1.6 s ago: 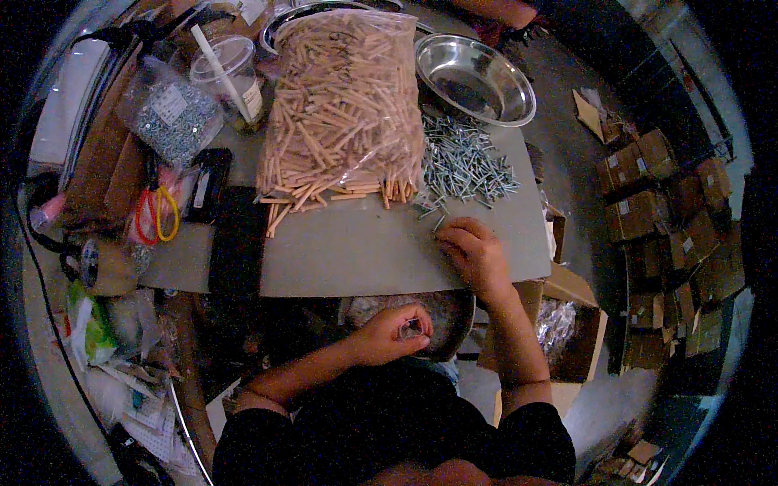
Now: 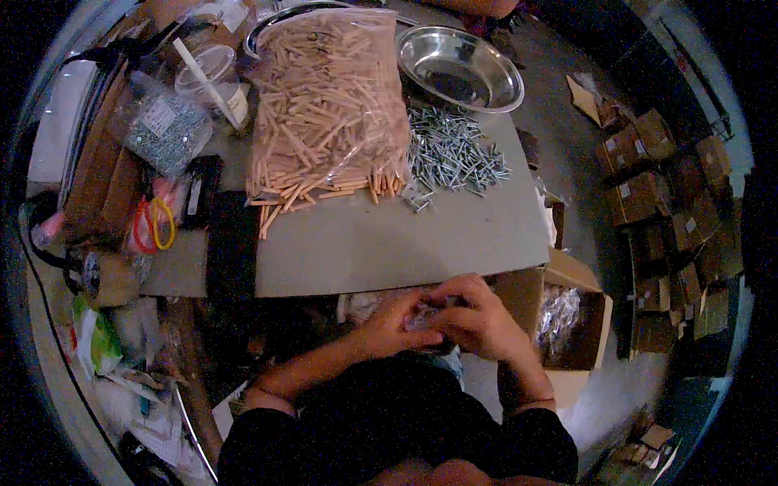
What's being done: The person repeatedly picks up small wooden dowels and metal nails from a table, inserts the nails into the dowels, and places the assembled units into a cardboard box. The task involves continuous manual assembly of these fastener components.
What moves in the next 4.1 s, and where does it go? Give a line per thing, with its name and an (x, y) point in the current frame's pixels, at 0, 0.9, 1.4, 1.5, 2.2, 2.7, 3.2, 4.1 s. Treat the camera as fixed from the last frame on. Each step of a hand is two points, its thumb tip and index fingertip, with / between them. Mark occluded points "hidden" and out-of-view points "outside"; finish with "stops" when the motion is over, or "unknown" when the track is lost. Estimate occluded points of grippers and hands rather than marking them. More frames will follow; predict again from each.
small clear plastic bag: (421, 318) (564, 317) hidden hidden hidden hidden hidden hidden
wooden dowel: hidden hidden hidden hidden (313, 202) (345, 258) (428, 318) hidden
left hand: (438, 334)/(437, 301) (413, 325)/(424, 308) (406, 306)/(411, 295) (407, 308)/(411, 298) (418, 321)/(422, 311) (417, 335)/(415, 327) (430, 342)/(419, 327) (426, 339)/(429, 318)
right hand: (444, 325)/(440, 318) (562, 315)/(571, 313) (466, 315)/(482, 296) (468, 310)/(481, 293) (331, 225)/(314, 207) (370, 278)/(351, 258) (434, 323)/(434, 309) (448, 228)/(443, 213)

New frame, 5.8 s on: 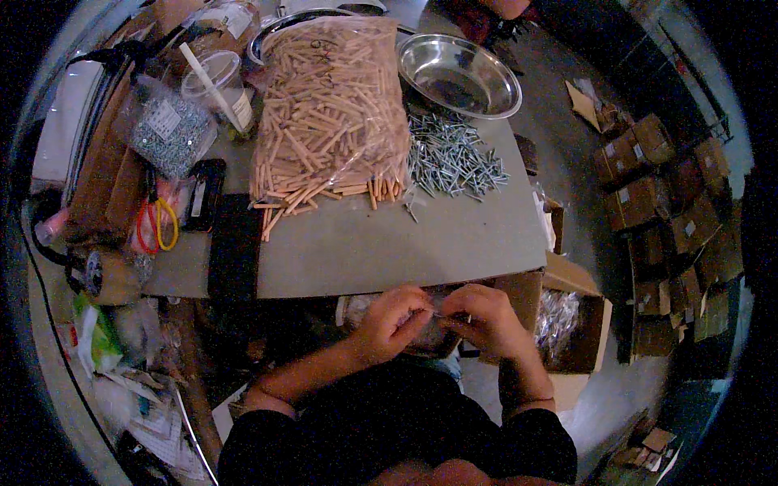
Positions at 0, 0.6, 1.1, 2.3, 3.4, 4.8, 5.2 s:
small clear plastic bag: (433, 315) (495, 325) hidden hidden hidden hidden hidden
bunch of metal nails: hidden hidden hidden hidden (441, 193) (389, 245) (390, 284)
left hand: (431, 322)/(428, 305) (432, 325)/(432, 319) (411, 321)/(415, 316) (449, 348)/(451, 334) (421, 332)/(416, 322) (416, 328)/(408, 321) (411, 322)/(414, 309)
right hand: (445, 326)/(444, 313) (492, 320)/(502, 321) (503, 292)/(509, 279) (364, 296)/(353, 281) (437, 202)/(440, 193) (407, 243)/(398, 235) (405, 278)/(389, 274)

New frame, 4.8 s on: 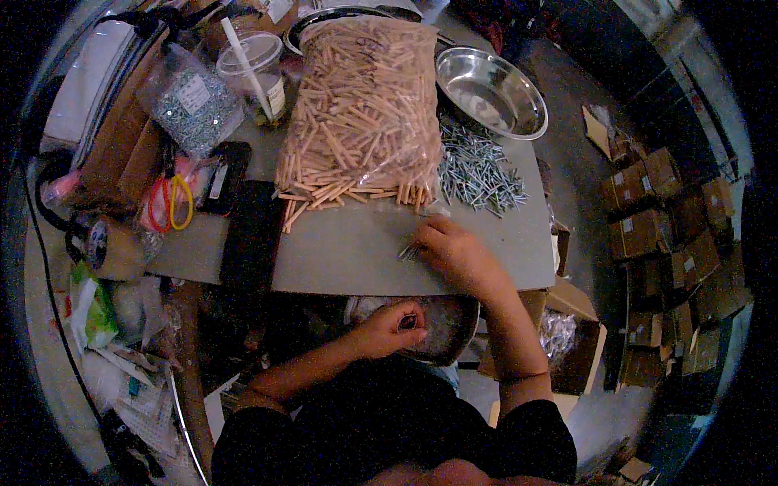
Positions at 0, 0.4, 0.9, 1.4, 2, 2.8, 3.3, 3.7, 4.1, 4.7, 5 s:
small clear plastic bag: (410, 322) (414, 314) (417, 327) (442, 330) (478, 335) hidden hidden hidden hidden hidden hidden
small clear plastic bag: hidden hidden hidden hidden hidden (422, 318) (413, 317) (402, 317) (403, 323) (418, 332) (418, 332)
wooden dowel: hidden hidden hidden hidden hidden hidden hidden (397, 245) (419, 280) hidden hidden
wooden dowel: hidden hidden hidden hidden hidden hidden (353, 233) (366, 283) stops
bunch of metal nails: (410, 250) (408, 290) (421, 322) hidden hidden hidden hidden hidden hidden hidden hidden
left hand: (425, 335)/(418, 327) (422, 329)/(425, 316) (435, 346)/(436, 308) (431, 328)/(429, 324) (449, 328)/(446, 322) (433, 323)/(428, 316) (422, 320)/(423, 314) (411, 327)/(408, 324) (407, 341)/(404, 337) (433, 350)/(429, 334) (431, 349)/(428, 333)
right hand: (428, 250)/(420, 242) (423, 285)/(407, 279) (440, 336)/(432, 328) (449, 335)/(453, 325) (472, 339)/(481, 333) (461, 262)/(459, 248) (398, 222)/(395, 212) (416, 251)/(415, 242) (434, 283)/(437, 275) (452, 248)/(453, 238) (440, 212)/(441, 200)

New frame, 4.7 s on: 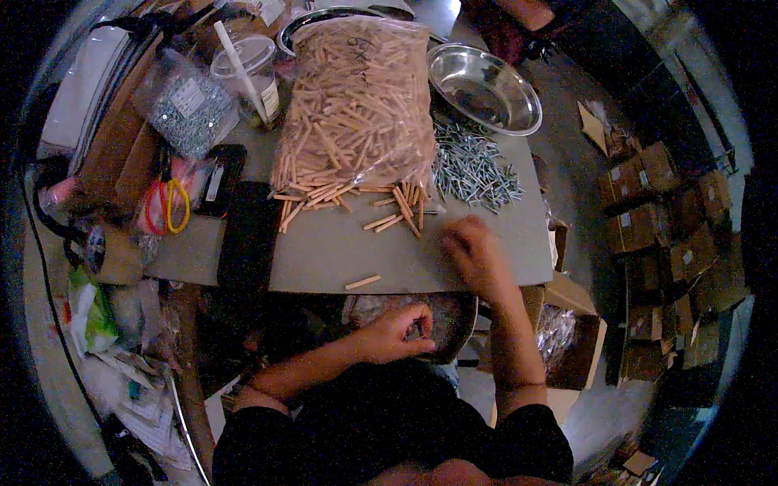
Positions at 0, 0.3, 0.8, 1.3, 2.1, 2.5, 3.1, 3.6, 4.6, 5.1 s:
small clear plastic bag: (416, 330) (415, 330) (417, 327) (413, 325) (431, 313) (431, 326) (431, 332) (563, 334) hidden hidden
wooden dowel: (362, 282) (362, 282) (362, 282) (362, 282) (362, 282) (362, 282) (362, 282) (362, 282) (421, 306) (449, 316)
bunch of metal nails: hidden (431, 203) (441, 202) (447, 249) (435, 298) (433, 323) hidden hidden hidden hidden
left hand: (432, 348)/(427, 332) (430, 347)/(426, 331) (432, 344)/(425, 331) (431, 343)/(424, 330) (445, 330)/(448, 312) (444, 350)/(454, 310) (428, 319)/(426, 323) (422, 326)/(427, 310) (427, 327)/(427, 321) (429, 343)/(427, 334)
right hand: (448, 245)/(448, 235) (435, 209)/(435, 198) (448, 219)/(444, 204) (460, 263)/(461, 251) (448, 308)/(436, 292) (448, 336)/(442, 328) (441, 332)/(442, 329) (565, 327)/(572, 331) (420, 304)/(413, 284) (456, 310)/(461, 301)

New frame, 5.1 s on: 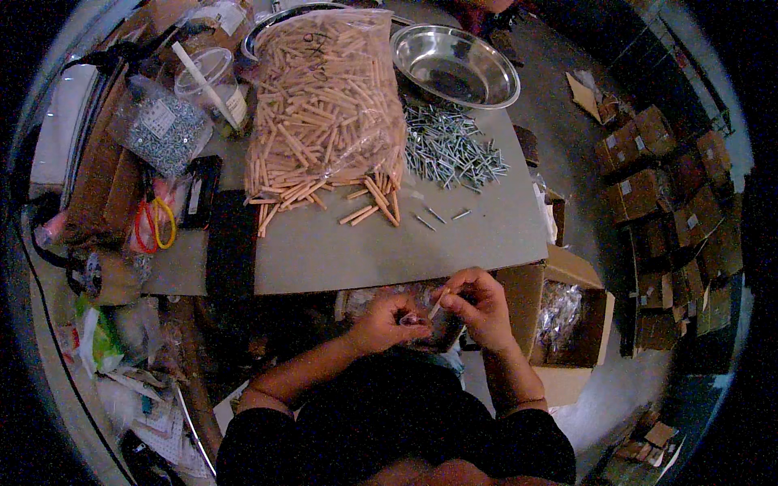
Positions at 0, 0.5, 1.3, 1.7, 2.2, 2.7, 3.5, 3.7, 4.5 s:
small clear plastic bag: (412, 318) (411, 322) (410, 308) (408, 305) (418, 309) (453, 314) hidden hidden hidden
bunch of metal nails: (438, 217) (438, 217) (417, 230) hidden hidden hidden hidden hidden hidden
left hand: (423, 332)/(420, 324) (429, 338)/(421, 330) (426, 321)/(417, 314) (429, 324)/(437, 301) (417, 321)/(415, 298) (419, 311)/(416, 306) (416, 320)/(425, 313) (420, 320)/(428, 310) (416, 318)/(420, 314)
right hand: (444, 298)/(449, 288) (470, 225)/(473, 199) (427, 235)/(427, 224) (423, 317)/(408, 304) (432, 319)/(432, 311) (448, 322)/(456, 314) (433, 230)/(456, 184) (427, 228)/(450, 182) (467, 233)/(497, 199)

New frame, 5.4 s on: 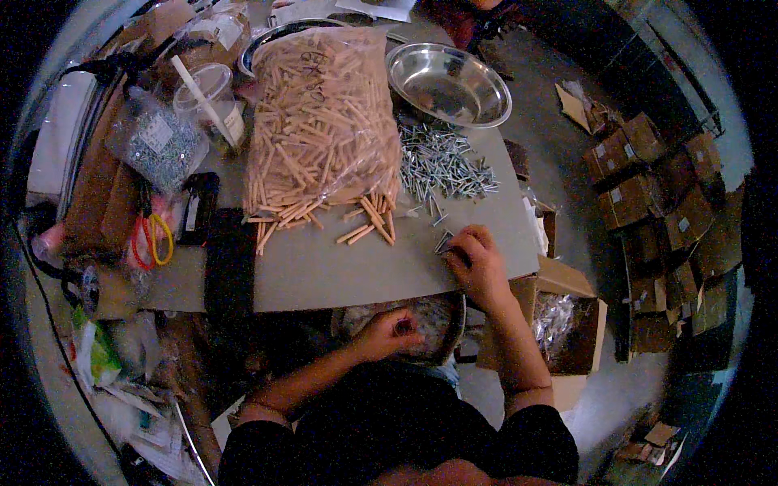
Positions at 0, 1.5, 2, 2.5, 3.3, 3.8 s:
small clear plastic bag: (405, 328) (400, 324) (417, 332) (429, 315) (421, 339) (421, 340)
bunch of metal nails: (444, 243) (448, 244) (448, 244) (431, 300) (422, 337) hidden
left hand: (421, 338)/(412, 330) (419, 336)/(410, 328) (433, 350)/(426, 337) (443, 331)/(447, 312) (436, 367)/(441, 342) (434, 369)/(448, 334)
right hand: (452, 255)/(454, 239) (419, 268)/(411, 253) (455, 263)/(452, 245) (448, 299)/(441, 291) (441, 356)/(423, 339) (437, 355)/(422, 338)

